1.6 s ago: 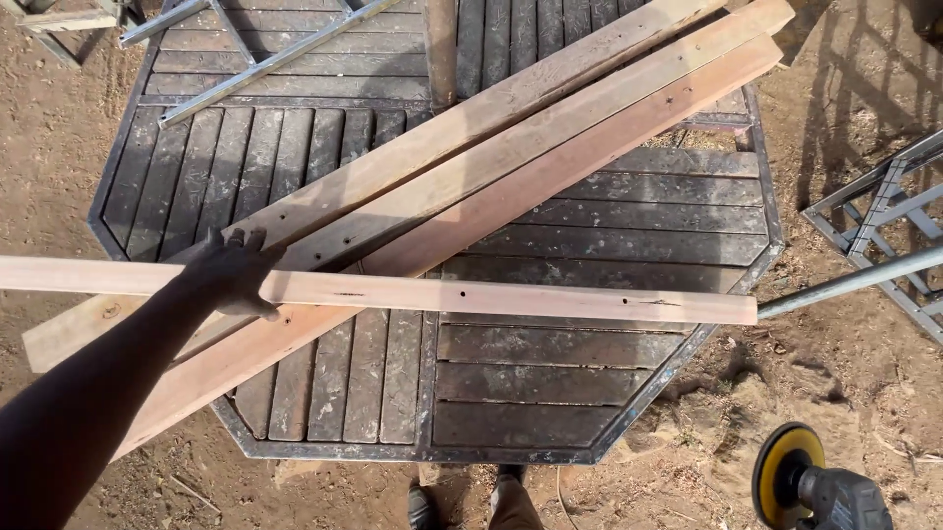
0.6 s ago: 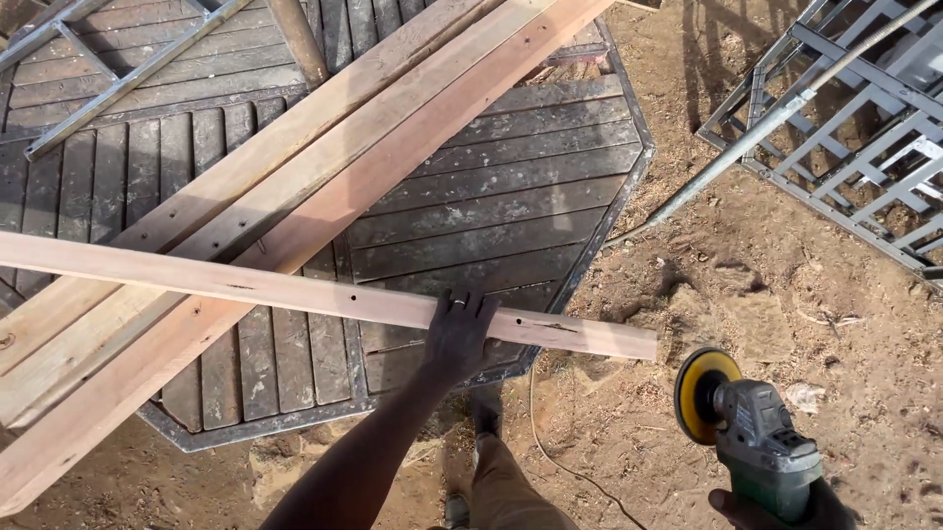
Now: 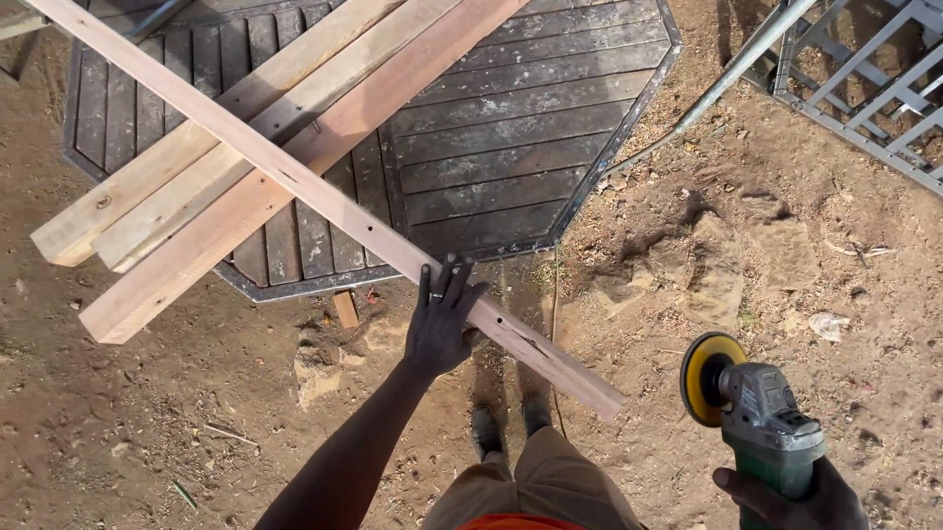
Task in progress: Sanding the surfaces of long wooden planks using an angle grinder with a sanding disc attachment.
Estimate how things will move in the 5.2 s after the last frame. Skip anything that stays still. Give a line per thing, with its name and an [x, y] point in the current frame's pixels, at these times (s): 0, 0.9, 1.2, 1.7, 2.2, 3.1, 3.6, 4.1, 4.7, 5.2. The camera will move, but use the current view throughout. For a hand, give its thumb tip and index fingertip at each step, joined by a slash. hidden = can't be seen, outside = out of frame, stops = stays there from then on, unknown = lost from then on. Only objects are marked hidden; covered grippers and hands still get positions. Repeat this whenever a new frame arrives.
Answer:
long pale pink wooden plank: [309, 188] [421, 325] [447, 383] [427, 382] [447, 371] [468, 365] [492, 319] [494, 290] [487, 287] [492, 257]
green angle grinder with yellow sanding disc: [766, 430] outside outside outside outside outside outside [757, 529] [775, 510] outside
left hand: [482, 328]/[486, 284] [513, 435]/[539, 385] [540, 496]/[558, 410] [551, 491]/[573, 419] [555, 462]/[590, 415] [569, 458]/[599, 399] [619, 393]/[622, 356] [660, 359]/[636, 323] [664, 358]/[646, 336] [677, 355]/[645, 319]
right hand: [720, 476]/[747, 440] outside outside/[823, 528] outside outside outside outside outside/[784, 529] outside outside

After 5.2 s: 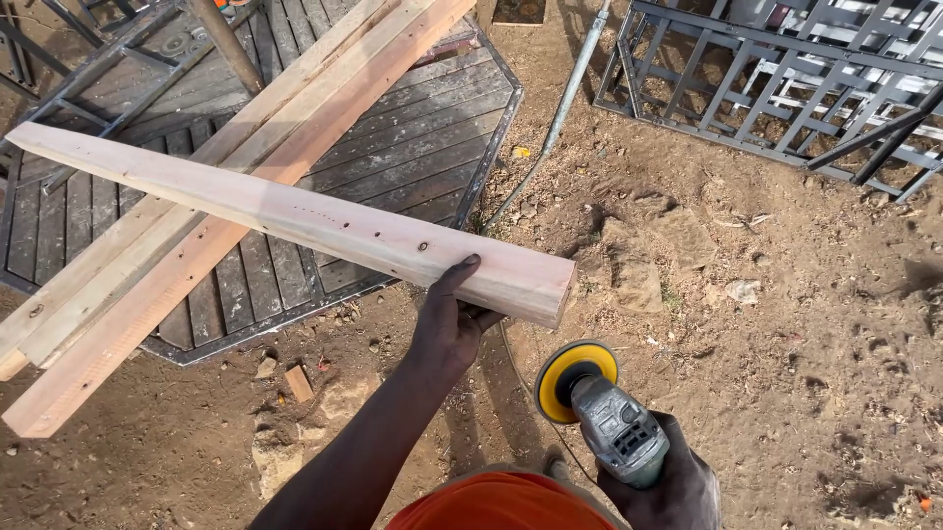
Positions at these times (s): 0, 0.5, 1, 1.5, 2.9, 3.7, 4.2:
long pale pink wooden plank: [309, 221] [298, 223] [291, 222] [283, 224] [297, 280] [302, 287] [280, 305]
green angle grinder with yellow sanding disc: [616, 427] [598, 399] [590, 404] [598, 415] [635, 405] [634, 408] [643, 391]
left hand: [472, 265]/[463, 256] [461, 259]/[454, 253] [455, 257]/[445, 247] [446, 258]/[439, 253] [409, 346]/[441, 346] [389, 359]/[428, 340] [370, 363]/[413, 334]
right hand: [600, 468]/[633, 430] [585, 435]/[621, 397] [570, 441]/[608, 406] [571, 457]/[606, 430] [620, 465]/[629, 409] [633, 466]/[625, 419] [639, 460]/[628, 396]

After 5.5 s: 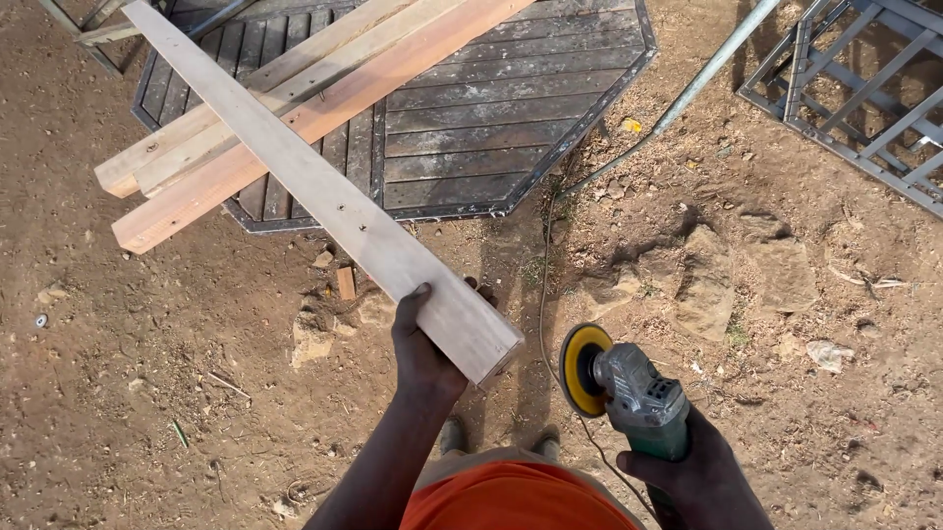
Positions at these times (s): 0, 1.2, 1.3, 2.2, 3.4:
long pale pink wooden plank: [327, 197] [326, 195] [324, 191] [309, 166] [276, 136]
green angle grinder with yellow sanding disc: [644, 405] [623, 385] [624, 380] [606, 372] [503, 278]
left hand: [428, 285]/[453, 276] [434, 303]/[470, 289] [439, 302]/[469, 298] [460, 281]/[471, 307] [405, 245]/[397, 257]
right hand: [617, 462]/[631, 393] [597, 436]/[608, 398] [597, 432]/[612, 398] [570, 415]/[592, 387] [483, 270]/[489, 271]

